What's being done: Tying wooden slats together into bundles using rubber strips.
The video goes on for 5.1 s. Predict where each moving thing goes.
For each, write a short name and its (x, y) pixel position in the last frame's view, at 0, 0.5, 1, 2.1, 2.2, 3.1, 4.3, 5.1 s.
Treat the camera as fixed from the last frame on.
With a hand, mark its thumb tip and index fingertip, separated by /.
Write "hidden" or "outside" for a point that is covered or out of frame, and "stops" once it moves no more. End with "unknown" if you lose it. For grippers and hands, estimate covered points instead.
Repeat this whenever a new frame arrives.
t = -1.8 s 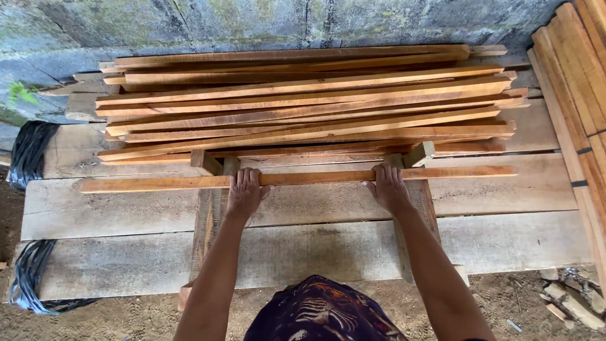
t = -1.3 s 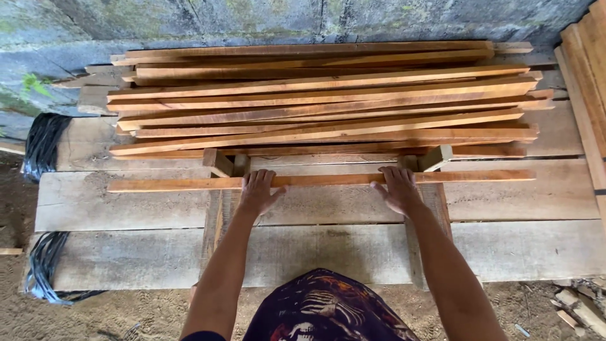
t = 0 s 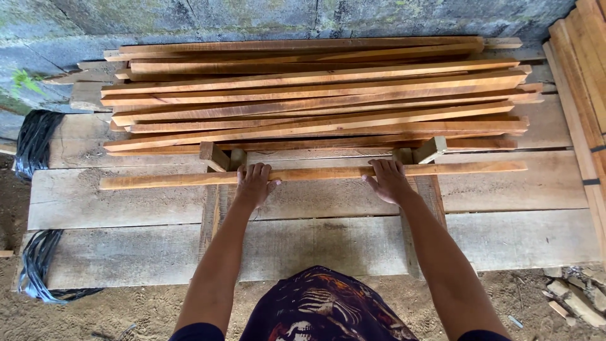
long wooden slat: (314, 91) (314, 91) (314, 91) (314, 91) (314, 91) (314, 91) (322, 108) (319, 167)
left hand: (276, 182)/(269, 170) (318, 182)/(312, 164) (270, 177)/(261, 176) (261, 155)/(257, 166) (264, 154)/(260, 159) (253, 86)/(242, 70) (245, 111)/(239, 104) (263, 177)/(247, 163)
right hand: (366, 177)/(371, 164) (320, 179)/(318, 164) (380, 169)/(385, 170) (379, 152)/(380, 151) (376, 153)/(382, 147) (372, 77)/(381, 62) (400, 109)/(404, 91) (378, 172)/(389, 155)

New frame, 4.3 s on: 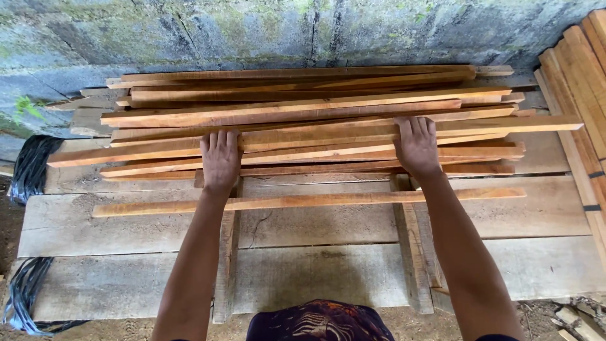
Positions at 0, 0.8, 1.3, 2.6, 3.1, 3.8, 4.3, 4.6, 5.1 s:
long wooden slat: (317, 138) (316, 196) (311, 198) (317, 199) stops
left hand: (240, 142)/(235, 136) (260, 207)/(243, 194) (264, 209)/(249, 196) (257, 207)/(248, 194) (271, 211)/(255, 198) (253, 204)/(251, 197) (255, 210)/(253, 196) (278, 209)/(274, 197) (283, 211)/(283, 197)
right hand: (394, 138)/(397, 122) (375, 200)/(385, 182) (371, 204)/(379, 188) (377, 202)/(382, 185) (360, 209)/(373, 193) (383, 205)/(390, 191) (351, 207)/(366, 199) stops

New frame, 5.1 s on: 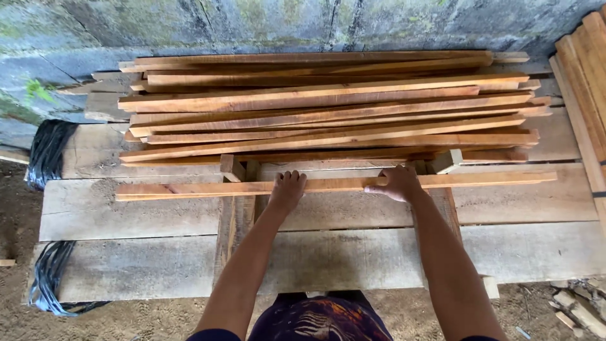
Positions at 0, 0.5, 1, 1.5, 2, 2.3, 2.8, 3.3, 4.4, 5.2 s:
long wooden slat with a dark knot: (324, 138) (324, 138) (324, 138) (328, 139) (339, 138) (347, 146) (344, 171) (335, 211) (330, 200) (329, 199)
left hand: (299, 195)/(300, 181) (314, 196)/(306, 177) (279, 153)/(273, 137) (275, 155)/(271, 142) (277, 148)/(270, 141) (288, 166)/(276, 143) (293, 178)/(279, 159) (281, 218)/(273, 205) (262, 205)/(264, 205) (273, 202)/(276, 200)
right hand: (367, 190)/(381, 182) (369, 172)/(378, 175) (381, 145)/(384, 119) (377, 143)/(383, 122) (392, 136)/(397, 124) (404, 154)/(424, 137) (418, 179)/(432, 161) (391, 215)/(394, 200) (390, 201)/(392, 198) (389, 199)/(390, 197)

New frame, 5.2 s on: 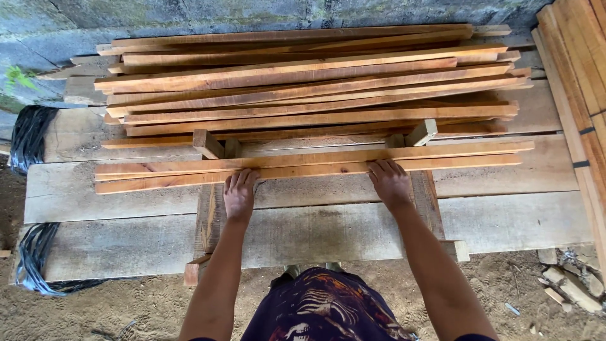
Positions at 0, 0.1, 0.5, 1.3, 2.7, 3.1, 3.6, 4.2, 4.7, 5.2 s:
left hand: (255, 176)/(259, 174) (256, 177)/(259, 173) (254, 178)/(255, 175) (253, 176)/(252, 173) (256, 183)/(255, 173) (261, 191)/(251, 176) (248, 184)/(248, 175) (293, 185)/(292, 160) (253, 189)/(257, 162) (268, 167)/(256, 164)
right hand: (370, 170)/(370, 168) (370, 171)/(371, 167) (376, 172)/(375, 171) (370, 170)/(371, 164) (368, 175)/(369, 165) (364, 180)/(369, 167) (365, 173)/(372, 160) (337, 181)/(337, 156) (381, 181)/(374, 151) (363, 164)/(370, 155)

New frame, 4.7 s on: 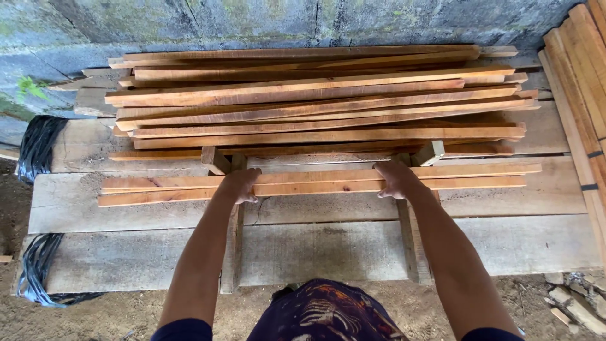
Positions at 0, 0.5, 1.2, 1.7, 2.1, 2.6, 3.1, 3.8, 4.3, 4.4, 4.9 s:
long wooden slat: (330, 135) (330, 135) (330, 135) (329, 128) (340, 130) (350, 125) (346, 152) (323, 211) (324, 205) (325, 195) (321, 189)
left hand: (253, 202)/(258, 175) (269, 181)/(257, 178) (264, 160)/(263, 157) (265, 146)/(264, 135) (269, 149)/(262, 130) (260, 142)/(253, 128) (244, 155)/(243, 150) (264, 218)/(259, 206) (257, 214)/(253, 200) (257, 206)/(253, 192) (254, 200)/(253, 190)
right hand: (382, 197)/(375, 167) (364, 180)/(372, 171) (368, 153)/(373, 151) (354, 140)/(364, 125) (360, 140)/(369, 127) (369, 133)/(383, 115) (377, 157)/(391, 143) (363, 216)/(366, 199) (375, 207)/(381, 194) (376, 199)/(382, 188) (375, 194)/(375, 187)

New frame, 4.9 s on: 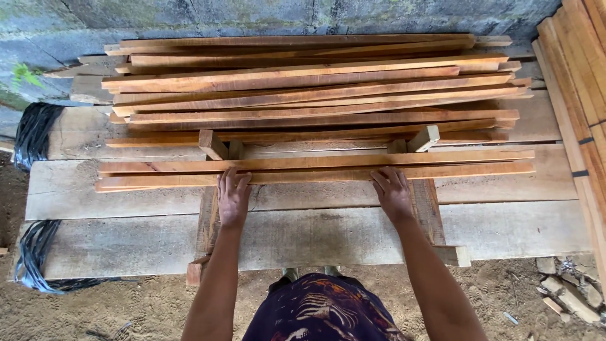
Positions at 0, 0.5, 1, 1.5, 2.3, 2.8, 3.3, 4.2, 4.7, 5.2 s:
long wooden slat with a dark knot: (311, 181) (311, 181) (311, 181) (311, 181) (308, 204) (309, 206) (309, 206) (309, 206) (311, 211) (308, 194)
long wooden slat: (318, 175) (319, 171) (318, 171) (317, 175) (318, 198) (316, 183) (313, 174) stops
left hand: (252, 187)/(251, 177) (260, 182)/(250, 160) (284, 186)/(277, 158) (283, 185)/(282, 157) (284, 206)/(278, 194) (276, 181)/(275, 174) (260, 184)/(258, 178) (250, 181)/(249, 149) (274, 220)/(260, 207) (267, 203)/(259, 188)
right hand: (372, 181)/(372, 173) (364, 182)/(371, 160) (347, 183)/(347, 145) (351, 179)/(350, 150) (353, 205)/(359, 190) (350, 186)/(354, 176) (354, 176)/(359, 172) (373, 176)/(374, 149) (360, 216)/(369, 202) (359, 201)/(364, 185)

